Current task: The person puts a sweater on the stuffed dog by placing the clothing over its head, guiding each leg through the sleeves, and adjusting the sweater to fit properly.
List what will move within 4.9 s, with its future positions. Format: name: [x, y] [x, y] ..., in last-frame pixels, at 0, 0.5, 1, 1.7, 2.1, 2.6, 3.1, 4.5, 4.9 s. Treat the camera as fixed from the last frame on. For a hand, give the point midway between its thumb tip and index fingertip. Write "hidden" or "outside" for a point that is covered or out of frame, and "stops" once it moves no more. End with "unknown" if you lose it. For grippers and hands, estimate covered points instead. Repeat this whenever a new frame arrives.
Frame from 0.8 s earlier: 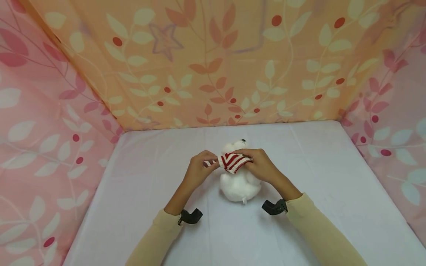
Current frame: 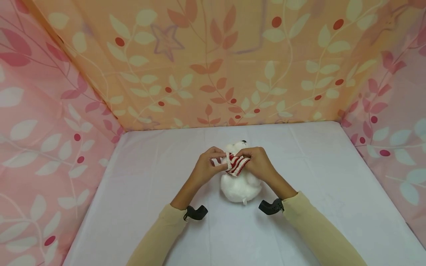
white stuffed dog: [238, 178] [234, 177] [231, 177] [232, 177] [234, 177] [230, 176] stops
left hand: [228, 162] [220, 163] [213, 166] [224, 164] [235, 167] [233, 164] [229, 164] [230, 168] [234, 166]
right hand: [235, 162] [240, 161] [247, 167] [248, 163] [247, 161] [235, 177] [235, 171] [241, 162] [237, 165]

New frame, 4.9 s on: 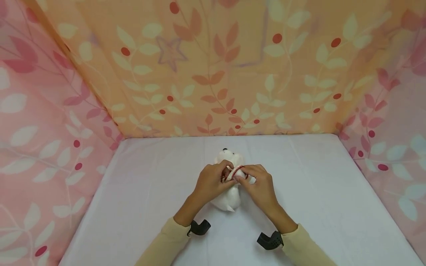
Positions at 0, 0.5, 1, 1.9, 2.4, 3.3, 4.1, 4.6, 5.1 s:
red and white striped sweater: [234, 171] [234, 170] [236, 170] [238, 172] [240, 174] [241, 173] [240, 176] stops
right hand: [237, 175] [243, 171] [244, 175] [241, 169] [246, 171] [244, 168] [244, 171] [255, 167] [255, 173]

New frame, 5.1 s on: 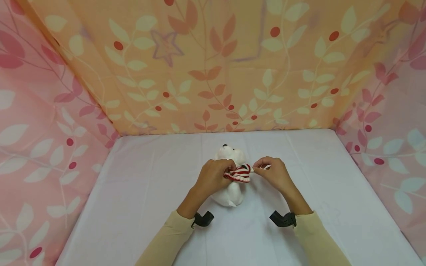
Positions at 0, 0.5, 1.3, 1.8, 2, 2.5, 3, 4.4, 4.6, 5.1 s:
red and white striped sweater: [240, 174] [241, 174] [236, 173] [239, 174] [239, 174] [238, 175] [238, 176] [226, 174] stops
left hand: [233, 175] [234, 175] [233, 172] [232, 175] [233, 176] [233, 176] [232, 176] [214, 169] [212, 168] [223, 173]
right hand: [253, 170] [251, 170] [241, 179] [248, 168] [248, 169] [246, 173] stops

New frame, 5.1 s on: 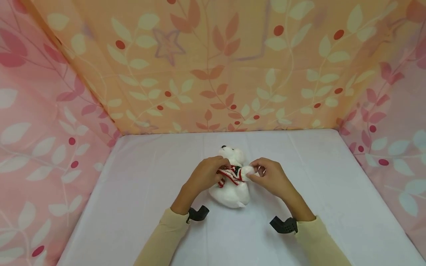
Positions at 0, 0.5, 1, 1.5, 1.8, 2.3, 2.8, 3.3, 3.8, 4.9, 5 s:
red and white striped sweater: [230, 174] [231, 175] [232, 174] [234, 175] [224, 174] [215, 179] [219, 176] [223, 173] [231, 170] stops
left hand: [225, 174] [228, 176] [231, 175] [233, 178] [224, 163] [218, 168] [221, 163] [213, 170] [215, 171] stops
right hand: [248, 174] [244, 178] [244, 173] [244, 174] [248, 173] [239, 170] [234, 179] [239, 178] [246, 176] [247, 169] [246, 171]

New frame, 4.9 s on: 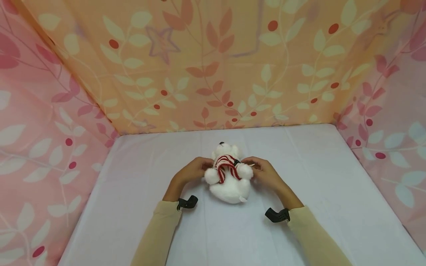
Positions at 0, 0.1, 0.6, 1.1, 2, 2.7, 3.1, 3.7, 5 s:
white stuffed dog: [229, 177] [230, 178] [232, 163] [230, 172] [231, 174] [227, 179] [227, 179] [231, 183] [231, 180]
red and white striped sweater: [226, 165] [227, 165] [231, 175] hidden hidden [215, 167] [221, 164] [229, 164] [230, 162]
left hand: [215, 171] [214, 171] [217, 163] [216, 169] [218, 168] [221, 171] [221, 169] [220, 176] [216, 170]
right hand: [245, 166] [243, 168] [248, 164] [245, 170] [238, 158] [225, 177] [228, 172] [232, 171] [244, 163]

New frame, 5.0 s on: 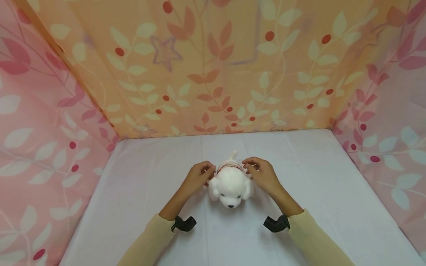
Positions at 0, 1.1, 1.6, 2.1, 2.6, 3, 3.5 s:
white stuffed dog: [231, 183] [227, 177] [228, 182] [228, 182] [228, 181] [229, 171] [226, 168]
red and white striped sweater: [230, 165] [239, 168] [233, 165] [233, 166] [232, 164] [229, 155] hidden
left hand: [216, 173] [213, 171] [214, 184] [220, 187] [214, 192] [217, 177] [217, 182]
right hand: [243, 166] [246, 173] [247, 187] [239, 193] [245, 191] [245, 180] [239, 179]

